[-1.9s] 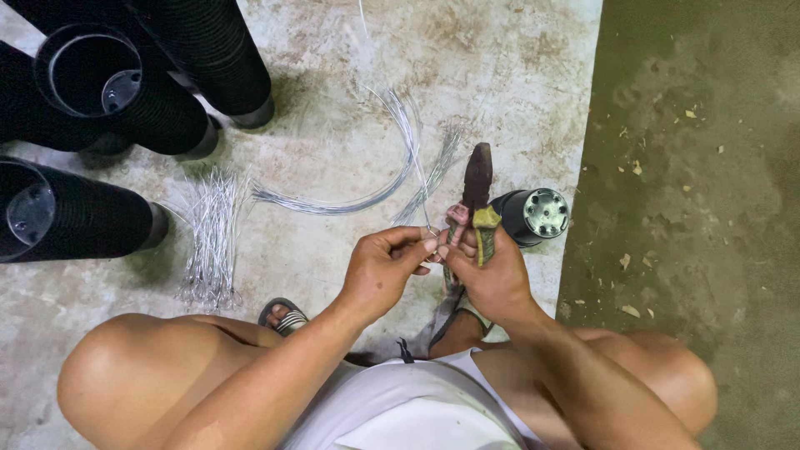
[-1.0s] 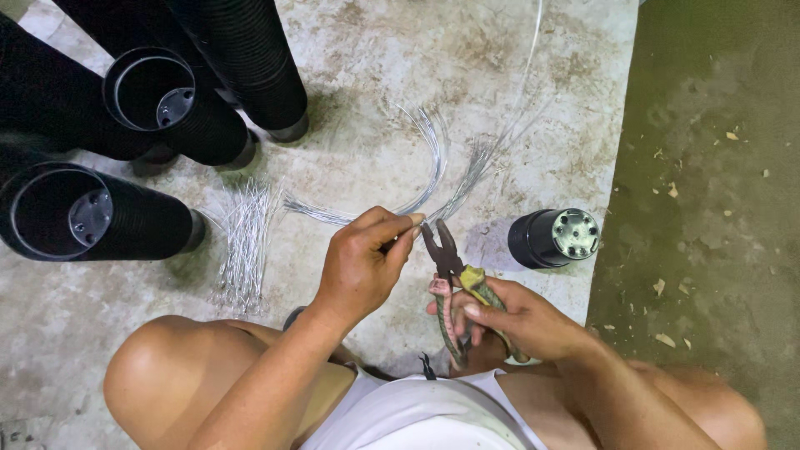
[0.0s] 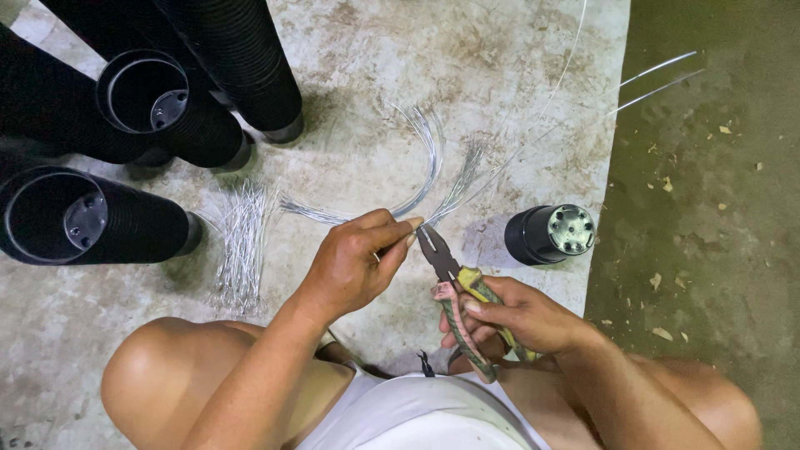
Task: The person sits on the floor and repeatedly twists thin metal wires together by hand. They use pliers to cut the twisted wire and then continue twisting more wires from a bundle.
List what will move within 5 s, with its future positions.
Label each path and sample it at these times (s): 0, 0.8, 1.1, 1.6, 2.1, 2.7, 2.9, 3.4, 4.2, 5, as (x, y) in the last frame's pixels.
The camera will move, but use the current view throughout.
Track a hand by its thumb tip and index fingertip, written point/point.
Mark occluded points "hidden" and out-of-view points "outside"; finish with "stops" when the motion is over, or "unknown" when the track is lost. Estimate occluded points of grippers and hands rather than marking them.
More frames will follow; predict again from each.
pliers with yellow and pink handles: (455, 279) (450, 271) (493, 232) (563, 206) (562, 209) (570, 219) stops
thin twisted metal wire strands: (452, 209) (417, 192) (424, 186) (449, 199) (439, 198) (450, 233) (442, 234) (391, 209) (355, 207) (381, 260)
left hand: (406, 242)/(419, 224) (397, 220)/(407, 209) (394, 212)/(404, 218) (410, 231)/(409, 236) (410, 228)/(411, 235) (431, 248)/(435, 257) (431, 246)/(435, 252) (406, 214)/(415, 200) (312, 159)/(331, 157) (414, 227)/(363, 167)
right hand: (463, 304)/(443, 301) (462, 292)/(438, 286) (487, 251)/(483, 239) (549, 216)/(582, 210) (539, 215)/(575, 201) (449, 223)/(439, 221) (451, 217)/(444, 214) (420, 249)/(420, 247) (422, 261)/(409, 243) (398, 279)/(402, 281)

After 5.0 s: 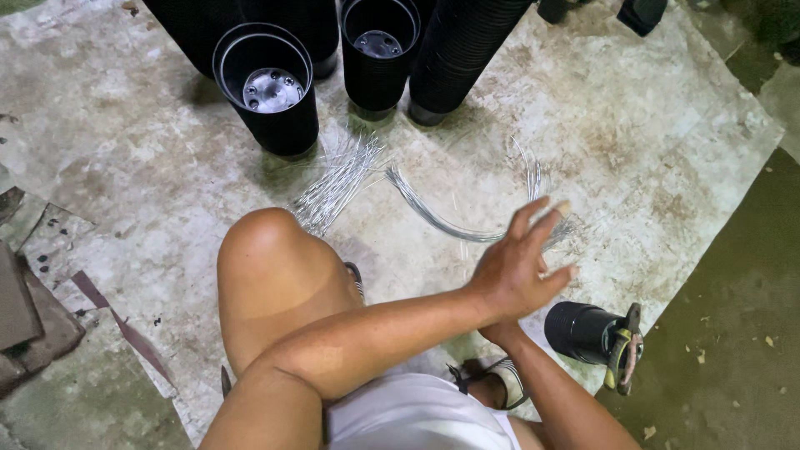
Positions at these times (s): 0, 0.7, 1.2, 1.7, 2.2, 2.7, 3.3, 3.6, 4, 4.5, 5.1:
thin twisted metal wire strands: (481, 275) (445, 280) (496, 275) (486, 272) (482, 276) (490, 275) (528, 239) (583, 257) (667, 297) (624, 267) (578, 213)
left hand: (570, 272)/(558, 200) (539, 280)/(547, 235) (490, 248)/(488, 233) (467, 256)/(465, 250) (469, 221)/(470, 219) (469, 219)/(472, 216) (519, 230)/(530, 231) (550, 238)/(565, 240) (546, 180)/(558, 141) (440, 138)/(443, 147) (553, 176)/(562, 176)
right hand: (462, 297)/(461, 300) (384, 305)/(388, 293) (506, 284)/(504, 287) (496, 280)/(502, 281) (480, 301)/(484, 295) (490, 292)/(493, 288) (550, 232)/(551, 239) (639, 251)/(641, 238) (731, 285)/(744, 267) (702, 293)/(716, 273) (614, 291)/(624, 267)

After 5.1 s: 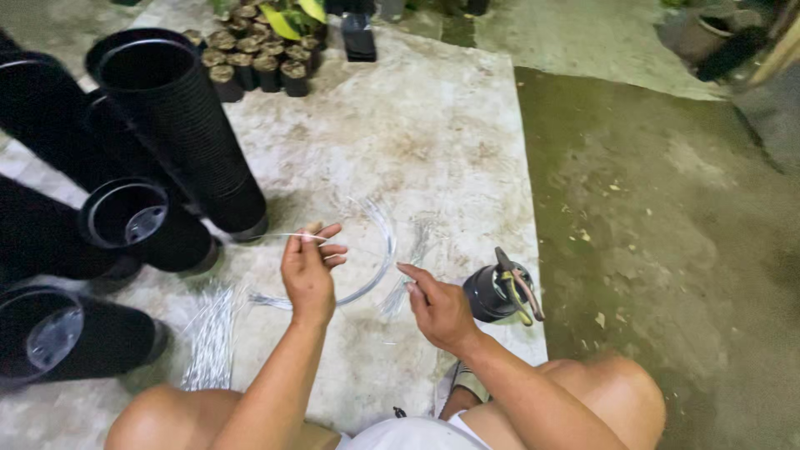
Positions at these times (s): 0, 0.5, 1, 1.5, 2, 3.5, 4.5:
thin twisted metal wire strands: (344, 249) (348, 282) (373, 275) (401, 278) (401, 279) (359, 304) (378, 311)
left hand: (306, 235)/(320, 226) (320, 238)/(330, 229) (363, 257)/(368, 249) (400, 285)/(404, 280) (396, 286)/(404, 282) (333, 244)/(347, 238) (215, 278)/(225, 271)
right hand: (411, 287)/(402, 264) (389, 340)/(373, 333) (384, 311)/(381, 292) (405, 277)/(407, 264) (408, 280)/(406, 258) (373, 320)/(370, 320) (441, 322)/(444, 313)

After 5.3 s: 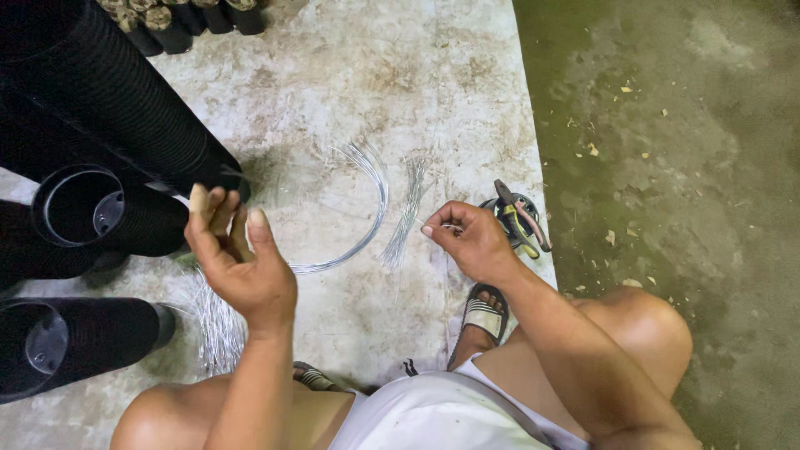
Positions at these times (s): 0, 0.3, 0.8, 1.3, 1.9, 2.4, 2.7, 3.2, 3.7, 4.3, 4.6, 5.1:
thin twisted metal wire strands: (394, 225) (395, 231) (400, 251) (398, 252) (399, 257) (398, 257) (398, 255) (401, 266) (398, 263) (403, 272) (403, 260) (412, 259)
left hand: (255, 223)/(221, 203) (397, 253)/(386, 231) (394, 251)/(398, 246) (391, 249)/(392, 248) (394, 257)/(391, 263) (398, 257)/(392, 276) (399, 263)/(397, 266) (397, 265)/(397, 280) (399, 273)/(395, 273) (401, 270)/(401, 286) (396, 264)/(397, 242) (403, 269)/(402, 266)
right hand: (426, 230)/(429, 233) (414, 237)/(417, 238) (405, 255)/(406, 255) (408, 251)/(408, 253) (408, 258)/(407, 260) (416, 269)/(412, 255) (422, 257)/(419, 267) (411, 274)/(408, 265) (420, 267)/(418, 274) (408, 277)/(408, 269) (413, 259)/(417, 257) (425, 248)/(440, 260)

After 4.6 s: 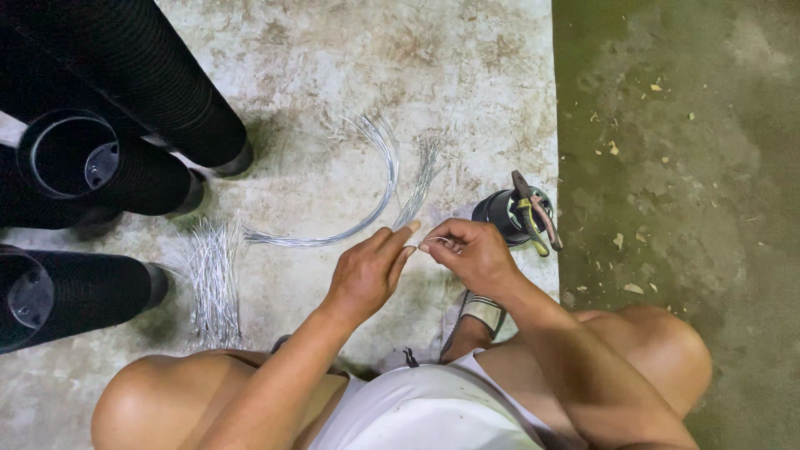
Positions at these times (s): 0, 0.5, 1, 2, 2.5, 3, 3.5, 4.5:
thin twisted metal wire strands: (416, 247) (426, 248) (465, 233) (351, 185) (359, 182) (372, 181) (355, 177) (427, 198)
left hand: (410, 251)/(413, 229) (416, 258)/(415, 254) (407, 260)/(415, 254) (348, 194)/(365, 177) (353, 202)/(372, 192) (365, 214)/(380, 205) (349, 206)/(368, 199) (384, 240)/(400, 242)
right hand: (426, 248)/(430, 246) (441, 238)/(455, 252) (556, 179)/(568, 201) (413, 285)/(404, 263) (398, 300)/(400, 294) (390, 295)/(397, 281) (404, 226)/(399, 226) (476, 149)/(465, 140)

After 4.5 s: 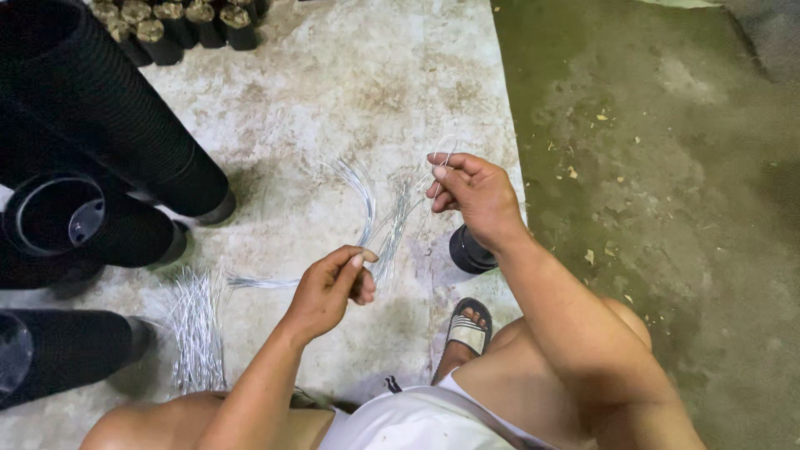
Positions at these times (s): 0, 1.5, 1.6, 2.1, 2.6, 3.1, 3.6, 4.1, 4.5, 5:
thin twisted metal wire strands: (398, 219) (406, 224) (407, 225) (407, 222) (396, 225) (394, 228) (380, 239) (381, 243) (381, 242) (385, 249)
left hand: (359, 260)/(375, 262) (381, 262)/(404, 260) (381, 262)/(404, 260) (380, 263)/(401, 264) (363, 269)/(375, 281) (371, 259)/(368, 246) (366, 252)/(373, 241) (376, 252)/(374, 235) (372, 250)/(373, 241) (377, 257)/(377, 247)
right hand: (438, 172)/(428, 164) (445, 165)/(471, 126) (447, 165)/(472, 126) (443, 166)/(466, 129) (456, 175)/(438, 170) (422, 205)/(417, 208) (391, 233)/(390, 234) (392, 237)/(394, 243) (414, 225)/(406, 228) (408, 236)/(410, 236)

